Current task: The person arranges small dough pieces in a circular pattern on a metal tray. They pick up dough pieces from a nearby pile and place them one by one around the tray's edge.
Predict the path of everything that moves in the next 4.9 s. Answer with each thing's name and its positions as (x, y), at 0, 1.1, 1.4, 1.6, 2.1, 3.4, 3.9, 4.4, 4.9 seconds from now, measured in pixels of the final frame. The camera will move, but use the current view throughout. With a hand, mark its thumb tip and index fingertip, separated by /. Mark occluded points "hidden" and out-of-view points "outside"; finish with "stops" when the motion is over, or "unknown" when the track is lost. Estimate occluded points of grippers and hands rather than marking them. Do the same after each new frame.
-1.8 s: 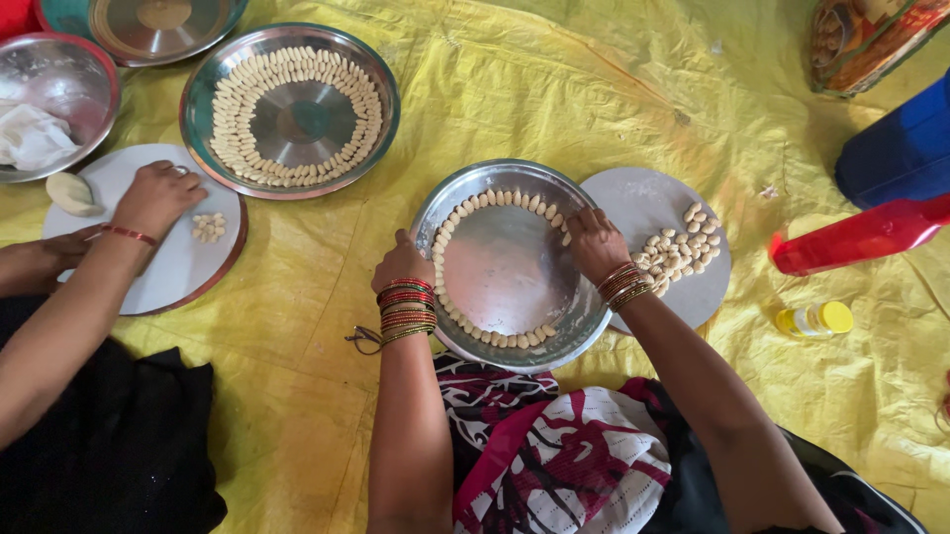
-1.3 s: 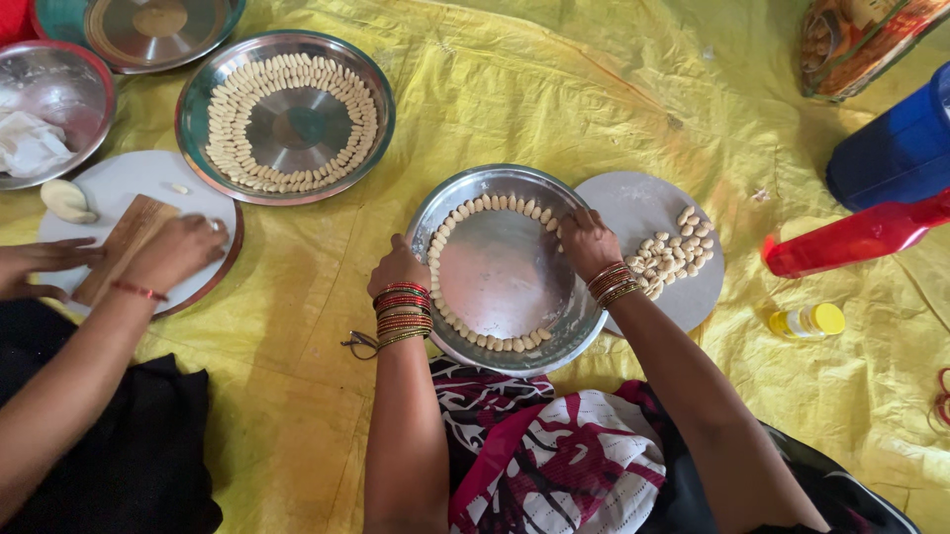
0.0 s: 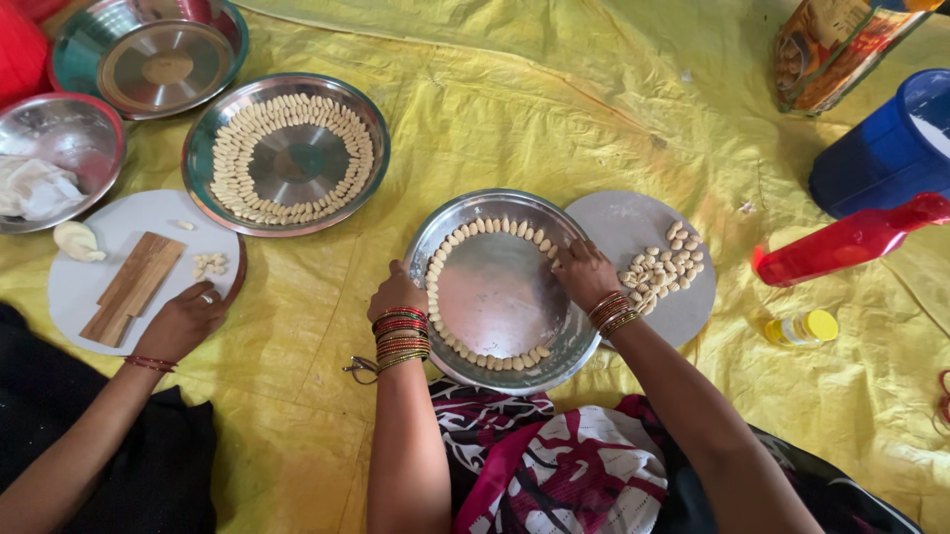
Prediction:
right hand: (557, 267)/(562, 255) (549, 265)/(559, 247) (584, 252)/(592, 235) (621, 264)/(625, 249) (620, 275)/(618, 266) (565, 263)/(557, 261) (566, 265)/(561, 264) (633, 241)/(625, 233) (633, 258)/(643, 248)

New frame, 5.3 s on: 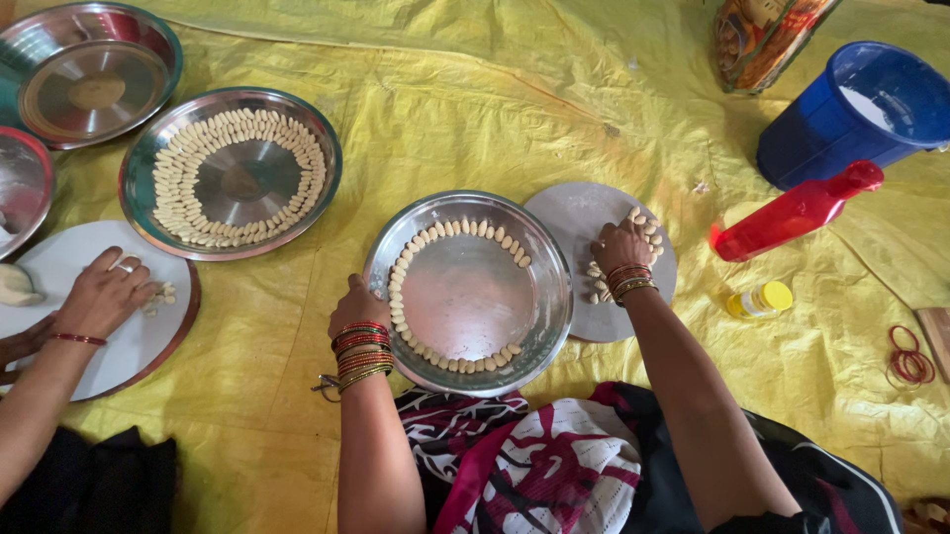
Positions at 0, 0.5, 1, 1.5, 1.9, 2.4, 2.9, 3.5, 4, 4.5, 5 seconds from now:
small oval dough piece: hidden hidden (613, 219) (605, 223) (567, 237) (529, 269) stops
small oval dough piece: hidden hidden hidden hidden hidden hidden hidden hidden (604, 228) (542, 265) (537, 272)
right hand: (594, 248)/(605, 238) (630, 224)/(641, 212) (615, 232)/(615, 213) (613, 216)/(607, 214) (574, 235)/(566, 232) (531, 264)/(534, 266) (530, 258)/(532, 259) (602, 220)/(608, 204) (600, 232)/(600, 225) (542, 266)/(541, 265) (540, 267)/(537, 267)

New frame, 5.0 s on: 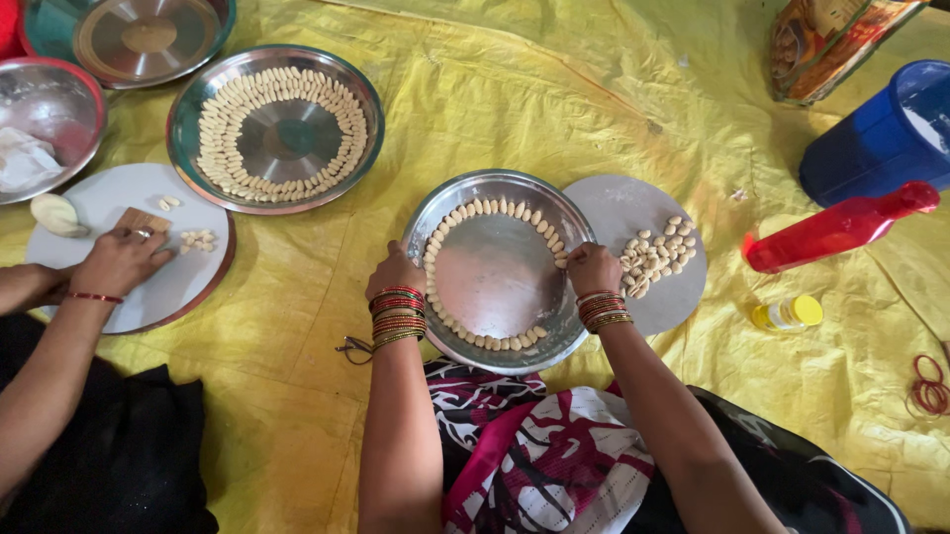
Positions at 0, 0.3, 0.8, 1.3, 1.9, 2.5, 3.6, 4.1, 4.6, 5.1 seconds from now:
small oval dough piece: hidden hidden hidden (642, 231) (564, 272) stops
small oval dough piece: hidden hidden hidden hidden hidden hidden (641, 239) (603, 255) (563, 279) (565, 279)
right hand: (573, 257)/(570, 257) (572, 257)/(572, 259) (642, 233)/(647, 218) (645, 236)/(646, 227) (569, 263)/(564, 264) (572, 264)/(569, 263) (638, 243)/(637, 237) (603, 258)/(602, 248) (569, 277)/(568, 273) (575, 279)/(577, 276)

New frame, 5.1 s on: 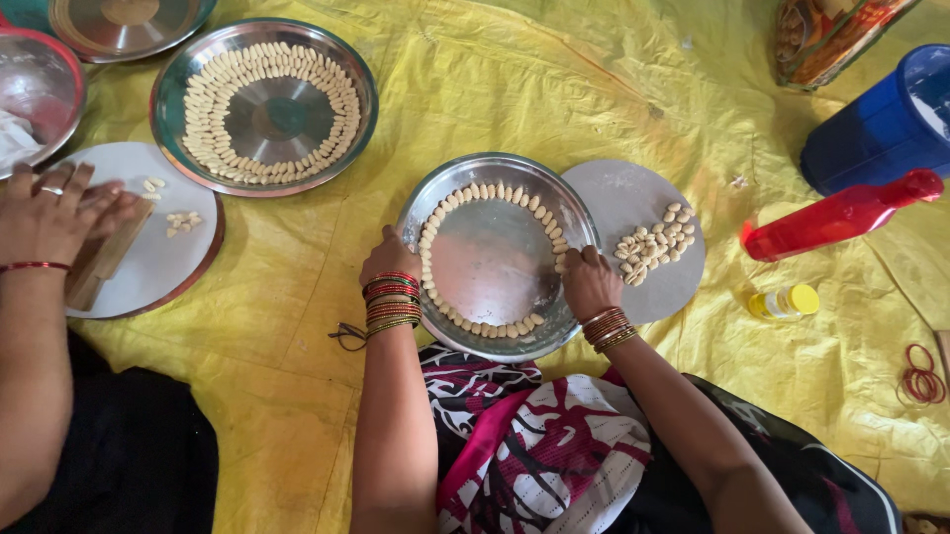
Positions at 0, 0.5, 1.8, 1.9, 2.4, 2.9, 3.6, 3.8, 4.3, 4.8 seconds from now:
small oval dough piece: hidden hidden (615, 217) (588, 243) (557, 272) stops
small oval dough piece: hidden hidden hidden hidden hidden hidden hidden (668, 207) (655, 210) (555, 285)
right hand: (570, 267)/(571, 264) (600, 249)/(608, 243) (616, 227)/(613, 215) (591, 250)/(589, 238) (564, 269)/(565, 268) (577, 265)/(580, 268) (667, 218)/(664, 202) (665, 213)/(663, 212) (655, 214)/(651, 210) (561, 278)/(558, 276)

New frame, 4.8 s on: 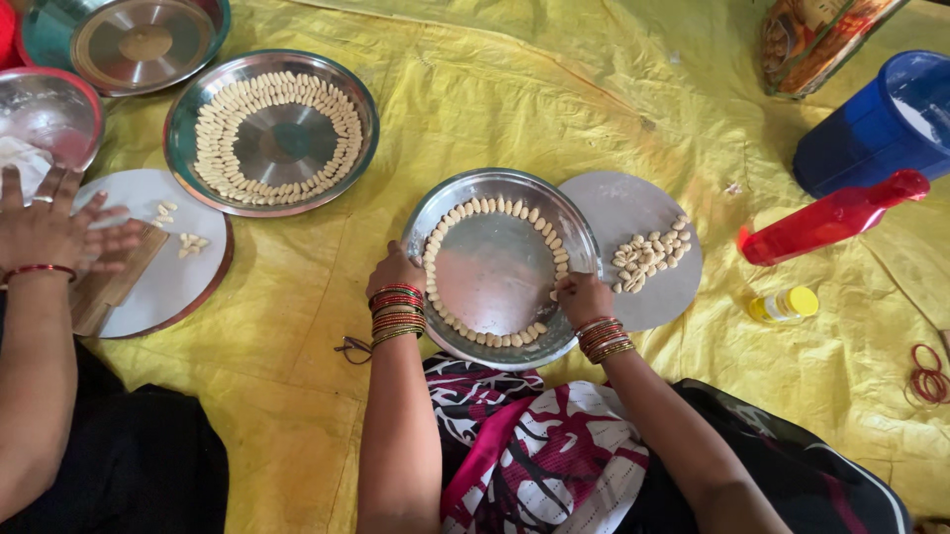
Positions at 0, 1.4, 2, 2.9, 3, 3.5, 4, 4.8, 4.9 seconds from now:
small oval dough piece: hidden hidden (674, 221) (570, 290) (564, 299) (558, 303) stops
right hand: (561, 288)/(558, 287) (681, 222)/(685, 218) (679, 213)/(676, 218) (577, 290)/(571, 282) (572, 299)/(566, 293) (566, 302)/(564, 295) (584, 298)/(579, 296) (567, 307)/(568, 307) (569, 305)/(568, 305)

